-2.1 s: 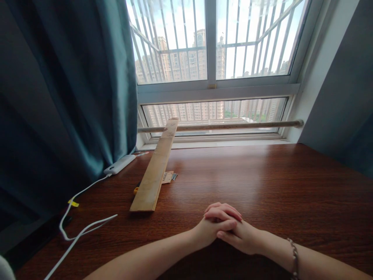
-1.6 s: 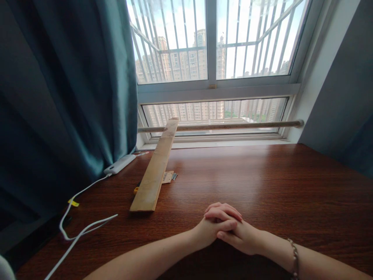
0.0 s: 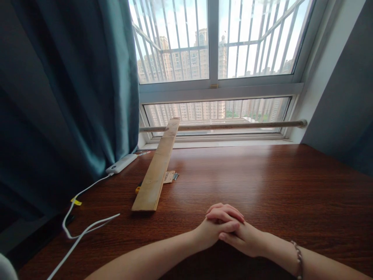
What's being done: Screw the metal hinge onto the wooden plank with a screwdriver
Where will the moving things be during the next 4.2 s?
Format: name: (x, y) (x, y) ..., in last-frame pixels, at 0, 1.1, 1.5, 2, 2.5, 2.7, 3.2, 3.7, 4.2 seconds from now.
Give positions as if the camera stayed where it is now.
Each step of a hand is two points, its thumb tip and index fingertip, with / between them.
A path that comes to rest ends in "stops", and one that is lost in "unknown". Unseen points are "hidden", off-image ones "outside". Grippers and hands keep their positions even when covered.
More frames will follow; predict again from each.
long wooden plank: (161, 161) (161, 161) (161, 161) (161, 161) (159, 162) (159, 162) (162, 163) (190, 164) (225, 167)
left hand: (240, 226)/(245, 226) (240, 227)/(245, 225) (235, 212)/(238, 200) (177, 154)/(177, 155) unknown
right hand: (219, 237)/(208, 220) (219, 238)/(208, 220) (217, 223)/(211, 196) (186, 172)/(186, 170) (160, 187)/(163, 182) (157, 191)/(158, 184) (162, 193)/(161, 184) (204, 197)/(193, 187) (240, 206)/(230, 191)

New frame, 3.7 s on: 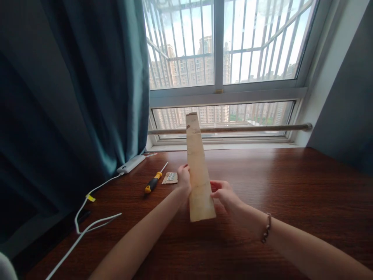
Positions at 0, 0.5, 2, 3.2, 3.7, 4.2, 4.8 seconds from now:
long wooden plank: (198, 164) (231, 168) stops
bunch of dark screws: (183, 176) (183, 176) (183, 176) (182, 178) (184, 179) (189, 170) (229, 181)
left hand: (192, 166)/(191, 164) (225, 165)/(223, 165) (180, 173)/(180, 179) (181, 177)/(181, 182) (187, 175)/(184, 181) (191, 169)/(192, 170) (219, 201)/(221, 179)
right hand: (211, 196)/(201, 186) (246, 205)/(236, 191) (199, 185)/(199, 180) unknown

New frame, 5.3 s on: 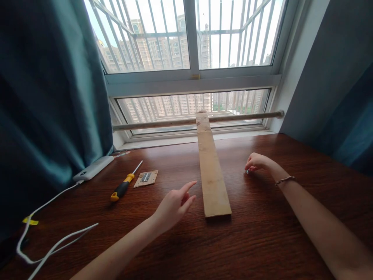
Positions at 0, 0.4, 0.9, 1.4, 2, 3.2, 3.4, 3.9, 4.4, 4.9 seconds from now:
yellow and black screwdriver: (126, 182) (126, 182) (126, 182) (135, 171) (140, 166) (269, 170) (269, 171) (270, 174) (269, 175) (264, 172)
left hand: (194, 197)/(196, 183) (195, 197)/(197, 188) (175, 177)/(176, 170) (140, 172)/(134, 169) (140, 165)/(141, 165) (202, 204)/(204, 198) (200, 204)/(203, 198) (195, 203)/(199, 197) (194, 204)/(200, 202) (192, 203)/(199, 201)
right hand: (244, 170)/(248, 169) (247, 173)/(249, 170) (246, 173)/(250, 170) (238, 164)/(245, 163) (220, 174)/(224, 174) (269, 175)/(269, 170) (269, 175)/(268, 171) (269, 178)/(270, 172) (268, 179)/(271, 173) (252, 181)/(252, 168)

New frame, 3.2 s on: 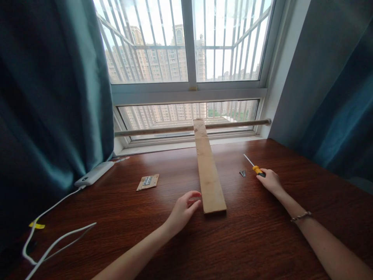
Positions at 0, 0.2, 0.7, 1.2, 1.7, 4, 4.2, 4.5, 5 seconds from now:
metal hinge on small wood piece: (148, 182) (148, 182) (148, 182) (148, 182) (148, 182) (161, 182) (170, 174) (181, 158) (188, 158)
left hand: (201, 201)/(203, 197) (200, 202)/(202, 197) (195, 202)/(198, 197) (194, 203)/(199, 201) (193, 202)/(198, 200) (167, 190)/(162, 175) (175, 183)/(169, 166) (187, 168)/(183, 149) (186, 160)/(188, 160)
right hand: (259, 176)/(259, 172) (259, 177)/(259, 173) (259, 179)/(260, 174) (258, 180)/(261, 175) (243, 182)/(243, 171) unknown

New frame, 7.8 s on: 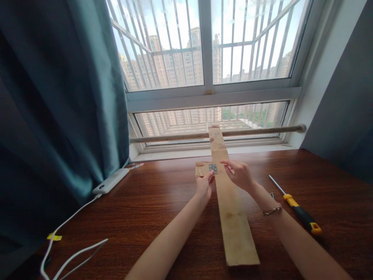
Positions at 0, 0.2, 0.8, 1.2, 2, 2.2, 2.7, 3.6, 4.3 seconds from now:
right hand: (227, 167)/(221, 163) (248, 170)/(246, 170) (271, 196)/(269, 191) (265, 190)/(263, 188) (215, 164)/(213, 164) (215, 164)/(213, 165) (215, 164)/(212, 160) (256, 190)/(252, 189) (218, 165)/(215, 166)

